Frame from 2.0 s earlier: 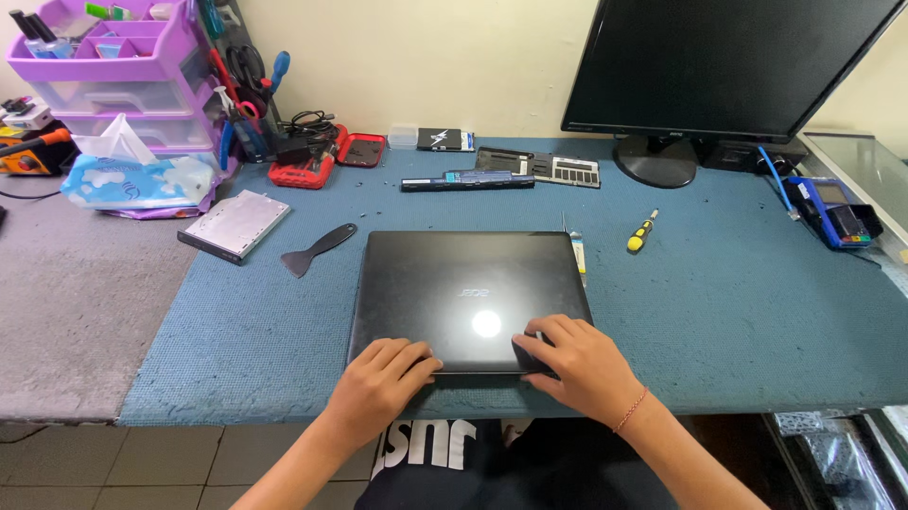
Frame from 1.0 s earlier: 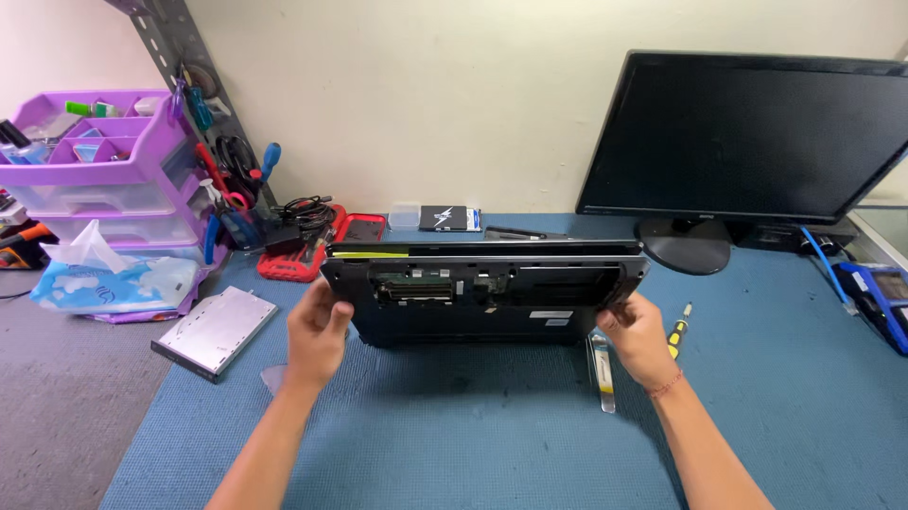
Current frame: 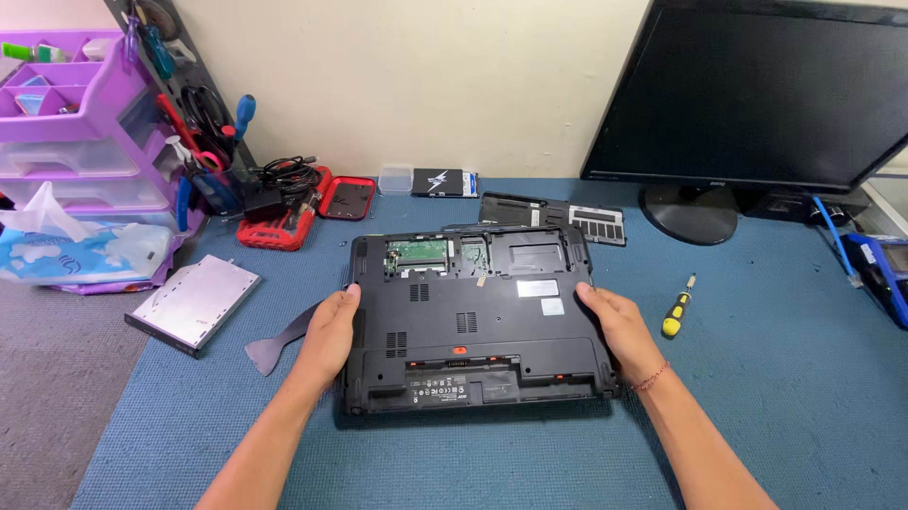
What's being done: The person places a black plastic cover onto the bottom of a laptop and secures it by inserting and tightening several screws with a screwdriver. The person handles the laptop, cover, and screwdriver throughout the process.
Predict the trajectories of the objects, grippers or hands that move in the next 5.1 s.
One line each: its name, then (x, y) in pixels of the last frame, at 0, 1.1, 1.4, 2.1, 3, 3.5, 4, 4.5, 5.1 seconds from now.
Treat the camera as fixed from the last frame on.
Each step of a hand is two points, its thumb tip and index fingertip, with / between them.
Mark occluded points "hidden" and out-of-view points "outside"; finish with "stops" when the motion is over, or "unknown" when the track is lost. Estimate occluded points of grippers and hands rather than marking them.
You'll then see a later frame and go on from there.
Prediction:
black Acer laptop: (475, 320) (472, 367) (468, 373) (460, 388) (465, 378) (473, 380) stops
metal tweezers: hidden hidden hidden (600, 326) (602, 265) (604, 274) stops
small flat white and yellow case: (611, 362) (611, 362) (611, 362) (623, 353) (644, 353) (644, 342) stops
left hand: (345, 291)/(360, 318) (372, 287)/(352, 297) (363, 314)/(348, 316) (357, 314)/(342, 331) (369, 306)/(354, 315) (387, 347)/(353, 314) (388, 353)/(357, 271) (392, 320)/(437, 267) (395, 357)/(381, 263)
right hand: (577, 290)/(568, 303) (577, 307)/(593, 333) (585, 310)/(599, 345) (612, 309)/(612, 309) (627, 278)/(633, 279) (569, 348)/(575, 283) (566, 349)/(575, 279) (561, 351)/(556, 280) (532, 241)/(530, 210)

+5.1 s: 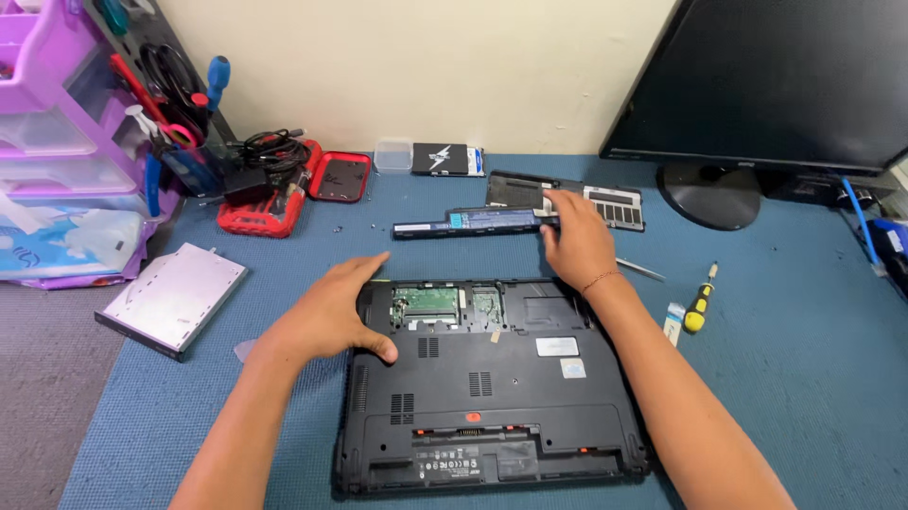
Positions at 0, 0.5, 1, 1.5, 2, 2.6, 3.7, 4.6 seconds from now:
long black laptop battery: (475, 224) (464, 221) (497, 274) (404, 302) (408, 417) (478, 457) (486, 447) (480, 444)
left hand: (401, 367)/(382, 258) (397, 291)/(364, 222) (433, 311)/(423, 268) (479, 350)/(469, 326) (511, 473)/(503, 427) (403, 509)/(403, 471) (400, 501)/(396, 473) outside/(430, 476)
right hand: (544, 229)/(544, 195) (534, 222)/(537, 214) (571, 255)/(580, 207) (491, 392)/(502, 340) (547, 417)/(547, 394) (584, 491)/(584, 468) (575, 492)/(582, 452) (538, 493)/(548, 467)

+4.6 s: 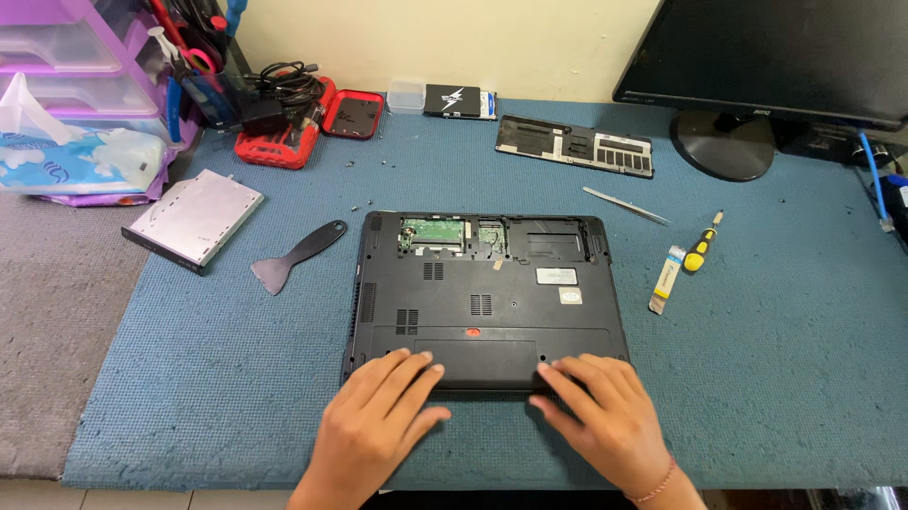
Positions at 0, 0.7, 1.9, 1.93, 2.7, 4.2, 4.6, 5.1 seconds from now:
yellow and black screwdriver: (701, 245) (701, 245) (701, 245) (701, 245) (708, 235) (419, 125) (417, 137) (392, 144)
left hand: (452, 408)/(435, 369) (446, 399)/(458, 361) (474, 352)/(472, 293) (471, 332)/(471, 281) (438, 256)/(434, 236) (346, 206)/(345, 200) (341, 204)/(342, 201) (339, 202)/(340, 198)
right hand: (534, 397)/(544, 373) (503, 393)/(508, 366) (591, 292)/(594, 294) (598, 274)/(599, 276) (722, 242)/(700, 230) (420, 121)/(433, 108) (411, 144)/(432, 128) (402, 158)/(397, 135)

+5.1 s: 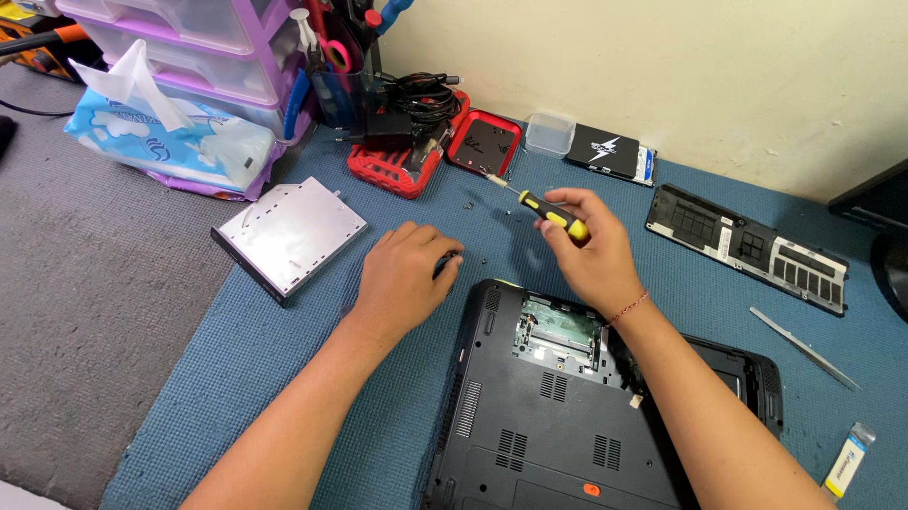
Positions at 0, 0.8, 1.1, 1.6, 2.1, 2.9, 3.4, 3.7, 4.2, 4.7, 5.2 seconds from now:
yellow and black screwdriver: (543, 210) (512, 228) (510, 235) stops
left hand: (456, 259)/(457, 253) (450, 231)/(440, 208) (448, 228)/(447, 219) (447, 225)/(448, 221) (432, 218)/(438, 218) (441, 229)/(450, 223) (436, 230)/(439, 227) (429, 221)/(426, 221) (441, 227)/(430, 203) stops
right hand: (546, 225)/(547, 196) (544, 222)/(519, 222) (547, 223)/(519, 229) (544, 224)/(518, 228) (541, 223)/(516, 226) (540, 225)/(514, 231) (546, 221)/(523, 231) (553, 215)/(528, 225) stops

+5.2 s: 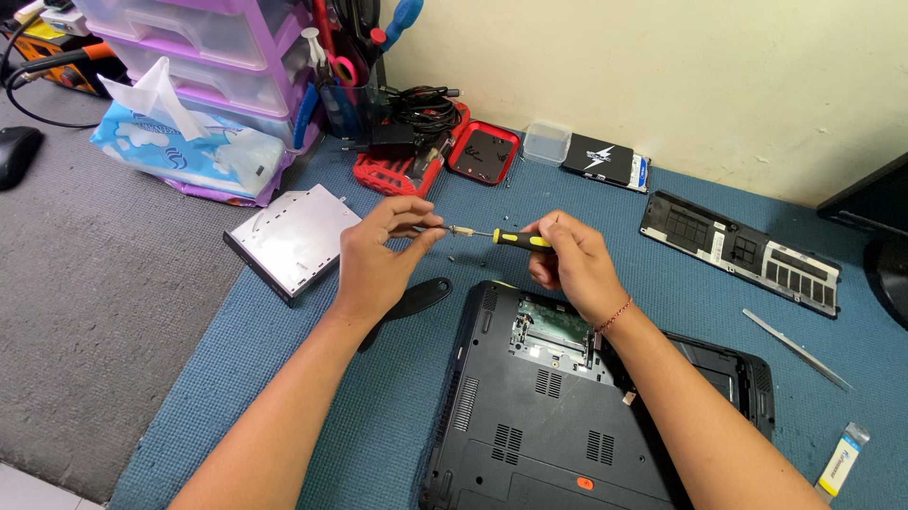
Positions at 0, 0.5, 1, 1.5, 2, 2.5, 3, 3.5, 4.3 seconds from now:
black plastic cover panel: (739, 252) (739, 252) (739, 252) (739, 252) (739, 252) (755, 241) (753, 252) (618, 359) (656, 363)
yellow and black screwdriver: (511, 238) (515, 243) (517, 240) (518, 242) (661, 179) (824, 257) (840, 249) (727, 442) (770, 389)
tiny dark screw: (445, 227) (453, 237) (447, 233) (450, 236) (553, 229) (662, 222) (777, 215) hidden hidden
left hand: (444, 229)/(433, 208) (450, 241)/(449, 219) (445, 242)/(444, 213) (444, 240)/(449, 216) (464, 254)/(453, 199) (481, 267)/(478, 218) (490, 274)/(492, 229) (540, 354)/(534, 261) (554, 369)/(550, 291)
right hand: (547, 222)/(528, 232) (545, 219)/(531, 234) (550, 219)/(534, 231) (552, 217)/(534, 230) (661, 205)/(647, 170) (803, 272)/(829, 285) (823, 280)/(856, 282) (715, 393)/(736, 431) (705, 414)/(774, 418)

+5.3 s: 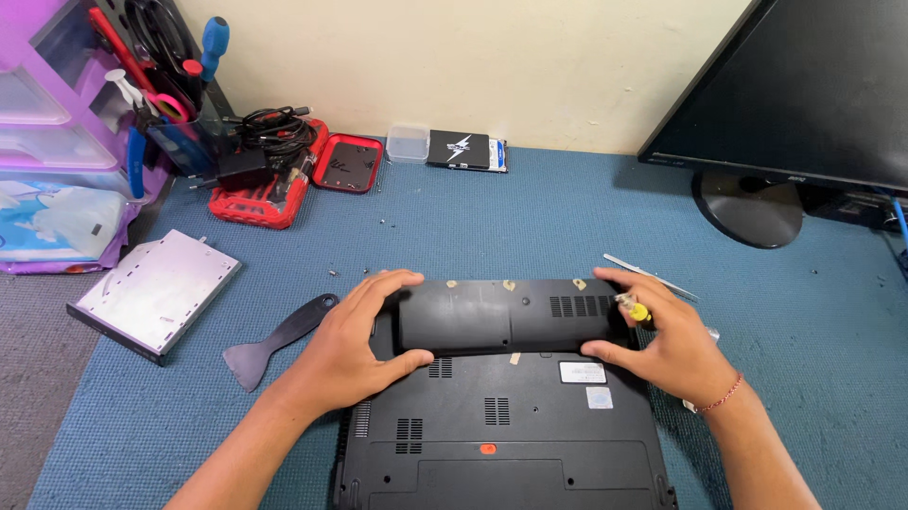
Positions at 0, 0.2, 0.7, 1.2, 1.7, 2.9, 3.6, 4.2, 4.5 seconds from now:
black plastic cover panel: (511, 316) (508, 293) (566, 313) (559, 272) (517, 330) (519, 324) (515, 322) (514, 305) (520, 324)
yellow and black screwdriver: (637, 310) (684, 284) (564, 328) (656, 294) (596, 312) (613, 301) (629, 301) (635, 283) (631, 295)
tiny dark screw: hidden (740, 222) (590, 247) (665, 231) (554, 283) (581, 273) (601, 269) (614, 237) (603, 254)
left hand: (424, 358)/(419, 282) (424, 338)/(415, 282) (488, 408)/(480, 411) (419, 332)/(351, 240) (420, 355)/(416, 271) (420, 341)/(416, 286) (423, 341)/(425, 291) (407, 299)/(423, 282) (421, 332)/(422, 296)
right hand: (588, 345)/(636, 332) (615, 304)/(661, 304) (523, 370)/(536, 355) (595, 351)/(648, 315) (578, 369)/(606, 339) (577, 349)/(613, 323) (587, 346)/(632, 326) (599, 305)/(632, 308) (587, 344)/(633, 315)

